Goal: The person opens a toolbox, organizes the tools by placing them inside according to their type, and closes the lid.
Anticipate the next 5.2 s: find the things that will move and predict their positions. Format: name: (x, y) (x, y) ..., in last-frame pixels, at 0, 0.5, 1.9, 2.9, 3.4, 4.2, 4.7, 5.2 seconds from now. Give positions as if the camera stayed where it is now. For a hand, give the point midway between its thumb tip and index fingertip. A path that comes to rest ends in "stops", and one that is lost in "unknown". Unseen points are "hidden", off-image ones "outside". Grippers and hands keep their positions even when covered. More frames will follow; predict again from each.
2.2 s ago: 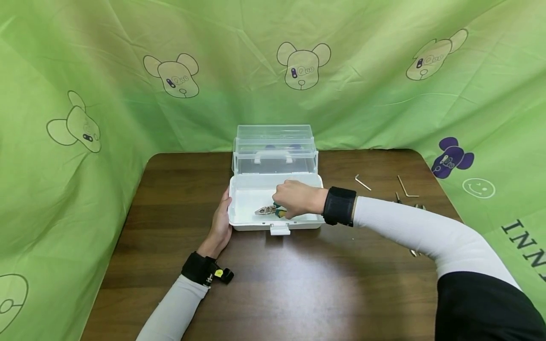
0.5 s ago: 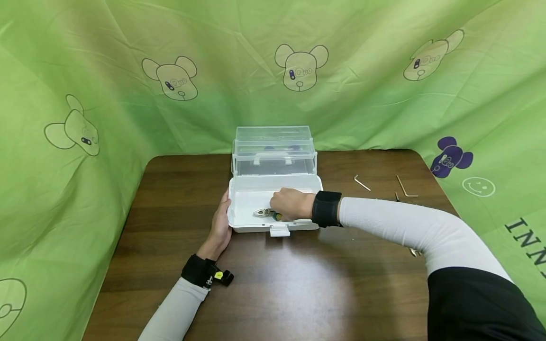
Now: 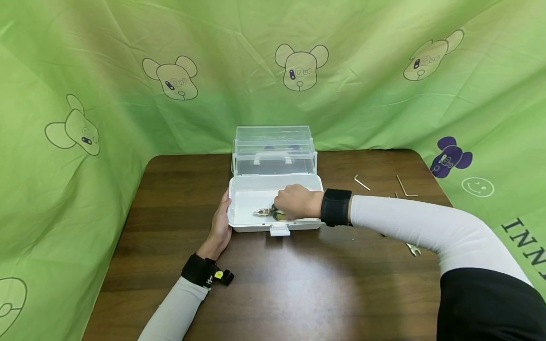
right hand: (293, 212) (303, 209) (347, 184) (381, 202) (384, 216) (384, 226) stops

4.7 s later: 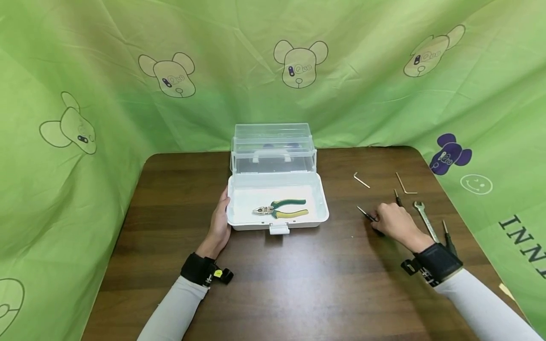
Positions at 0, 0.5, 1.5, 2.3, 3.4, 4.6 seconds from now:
small black-handled screwdriver: (373, 220) (373, 221) (373, 223) (367, 211) (355, 181) (327, 135)
right hand: (386, 224) (383, 226) (384, 227) (381, 216) (364, 184) (335, 137)

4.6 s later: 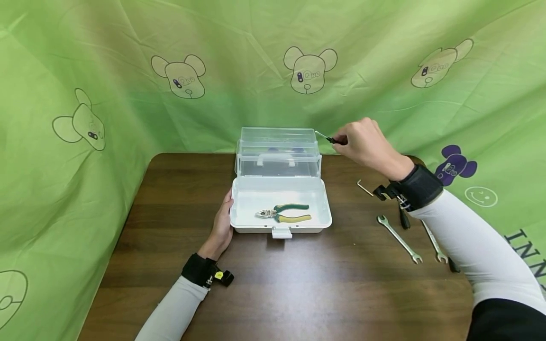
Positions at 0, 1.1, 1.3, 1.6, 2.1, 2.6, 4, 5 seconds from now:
small black-handled screwdriver: (334, 141) (298, 125) (295, 127) (295, 129) (298, 132) (296, 135) (295, 140) (298, 140)
right hand: (342, 143) (307, 131) (305, 131) (303, 132) (307, 136) (303, 138) (303, 136) (319, 132)

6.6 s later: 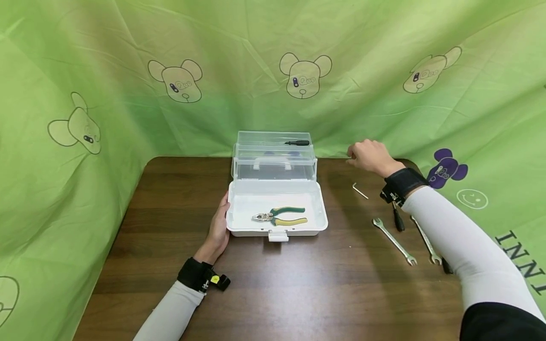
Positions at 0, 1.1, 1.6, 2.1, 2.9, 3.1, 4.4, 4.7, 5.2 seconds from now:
short silver hex key: (359, 191) (359, 191) (358, 190) (358, 191) (355, 190) (355, 190) (356, 196) (358, 198) (362, 203)
right hand: (356, 161) (366, 188) (364, 192) (363, 191) (363, 190) (363, 190) (362, 196) stops

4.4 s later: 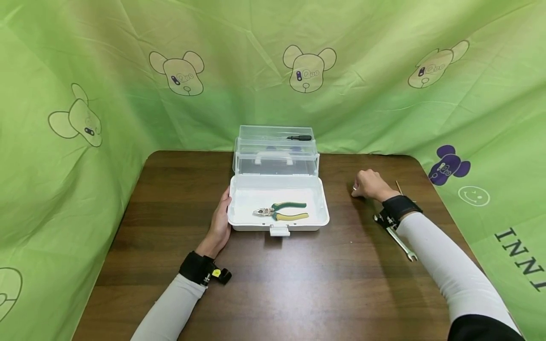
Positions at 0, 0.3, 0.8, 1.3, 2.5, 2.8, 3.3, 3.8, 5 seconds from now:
short silver hex key: (357, 192) (360, 194) (364, 200) (366, 199) (346, 169) (341, 162) (331, 151) (317, 142) (300, 148)
right hand: (363, 193) (364, 194) (365, 196) (369, 196) (362, 170) (357, 162) (348, 151) (331, 141) (307, 147)

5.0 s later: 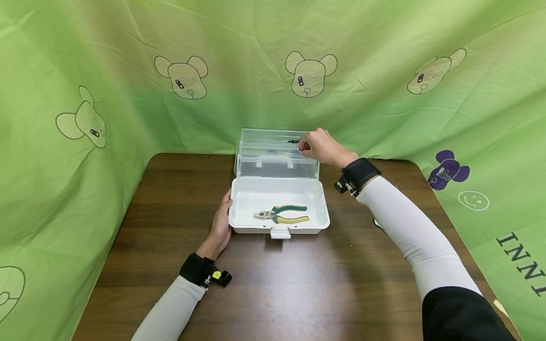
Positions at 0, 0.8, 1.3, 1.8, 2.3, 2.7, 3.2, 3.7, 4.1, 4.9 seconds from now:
right hand: (307, 150) (306, 152) (306, 154) (308, 154) (306, 153) (310, 147) (321, 152) (333, 159) (344, 168) (367, 197)

